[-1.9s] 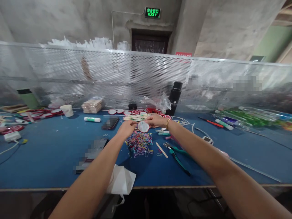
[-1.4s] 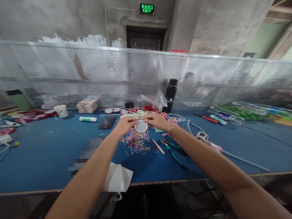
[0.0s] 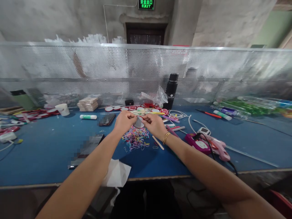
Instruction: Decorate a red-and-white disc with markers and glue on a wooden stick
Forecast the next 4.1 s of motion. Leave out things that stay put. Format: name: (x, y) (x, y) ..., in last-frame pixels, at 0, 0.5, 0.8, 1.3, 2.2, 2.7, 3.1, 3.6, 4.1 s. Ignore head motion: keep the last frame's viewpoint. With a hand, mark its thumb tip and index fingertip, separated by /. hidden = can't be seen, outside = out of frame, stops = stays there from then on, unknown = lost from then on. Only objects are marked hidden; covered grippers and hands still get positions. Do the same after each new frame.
red-and-white disc: (139, 123) (139, 123) (146, 115) (151, 111) (147, 117) (154, 126) (151, 126) stops
left hand: (136, 118)/(135, 121) (134, 116)/(134, 117) (139, 122)/(136, 124) (134, 133)/(134, 131) (138, 115)/(139, 117) (136, 118)/(135, 121) (136, 118)/(135, 120) stops
right hand: (143, 121)/(142, 121) (144, 119)/(145, 120) (148, 114)/(151, 115) (152, 111)/(155, 111) (150, 115)/(149, 114) (156, 121)/(153, 122) (160, 126)/(157, 124) (166, 126)/(165, 125) (155, 125)/(154, 125)

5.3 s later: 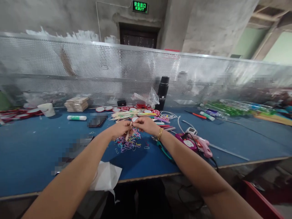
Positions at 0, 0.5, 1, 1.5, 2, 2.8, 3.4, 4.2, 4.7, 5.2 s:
wooden craft stick: (129, 131) (130, 128) (129, 131) (130, 130) (126, 123) (135, 127) (133, 124) (134, 127) (127, 117) (137, 137)
blue-grey marker: hidden hidden hidden hidden (152, 103) (143, 121) (145, 122) (146, 124) (151, 121) (154, 119)
left hand: (136, 128)/(135, 129) (131, 126)/(133, 129) (131, 126)/(133, 129) (130, 126)/(132, 128) (129, 120)/(131, 119) (139, 134)/(139, 132) (137, 130)/(136, 126) (141, 131)/(138, 128) (130, 117)/(130, 116) (137, 142)/(139, 142)
right hand: (134, 124)/(134, 125) (152, 115)/(149, 115) (150, 118)/(149, 118) (147, 117)/(146, 118) (153, 97)/(147, 95) (137, 120)/(140, 118) (141, 118)/(139, 117) (140, 122)/(141, 122) (145, 116)/(141, 114) (147, 114)/(142, 112)

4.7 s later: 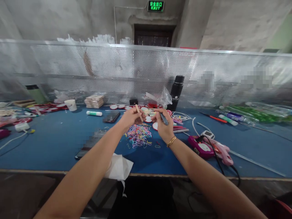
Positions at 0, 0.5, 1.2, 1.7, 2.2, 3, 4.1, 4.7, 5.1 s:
wooden craft stick: (139, 113) (148, 133) (145, 124) stops
blue-grey marker: (163, 118) (167, 116) (161, 120) (160, 121) stops
left hand: (143, 113)/(143, 112) (149, 138)/(150, 138) (151, 126)/(148, 129) (152, 125)/(148, 128) (154, 126)/(148, 129) (153, 126)/(148, 129) (152, 121)/(148, 126) (154, 124)/(149, 126) (154, 124)/(149, 125)
right hand: (157, 112)/(154, 110) (160, 110)/(155, 109) (153, 116)/(153, 116) (153, 118)/(155, 121) stops

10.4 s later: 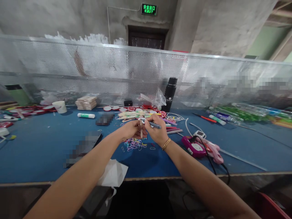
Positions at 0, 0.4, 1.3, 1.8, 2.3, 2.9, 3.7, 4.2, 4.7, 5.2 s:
wooden craft stick: (141, 130) (141, 130) (140, 129) (139, 130) (140, 129) (136, 118) (143, 123) (147, 126) (144, 131) (146, 128)
purple marker: hidden hidden hidden (165, 119) (159, 121) (147, 127) (158, 116) (166, 110) (163, 121) (157, 124)
purple marker cap: hidden hidden hidden hidden hidden (140, 119) (151, 122) (150, 133) (148, 146) (148, 146)
left hand: (150, 127)/(144, 129) (148, 127)/(144, 129) (145, 126)/(144, 128) (145, 125)/(144, 128) (146, 126)/(144, 129) (141, 112)/(136, 119) (153, 124)/(149, 130) (155, 134)/(151, 133) (151, 124)/(148, 127) (152, 124)/(149, 124)
right hand: (147, 121)/(148, 125) (147, 120)/(148, 122) (164, 118)/(163, 120) (165, 116)/(164, 115) (163, 121)/(163, 120) (143, 124)/(145, 126) (153, 111)/(154, 119) (164, 104)/(162, 112) (154, 118)/(156, 120) (151, 122)/(152, 123)

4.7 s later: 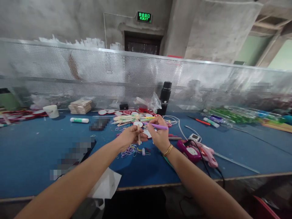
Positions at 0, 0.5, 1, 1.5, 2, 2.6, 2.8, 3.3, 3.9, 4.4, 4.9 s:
purple marker: (157, 126) (151, 129) stops
right hand: (148, 123)/(150, 125) (146, 127)/(147, 129) stops

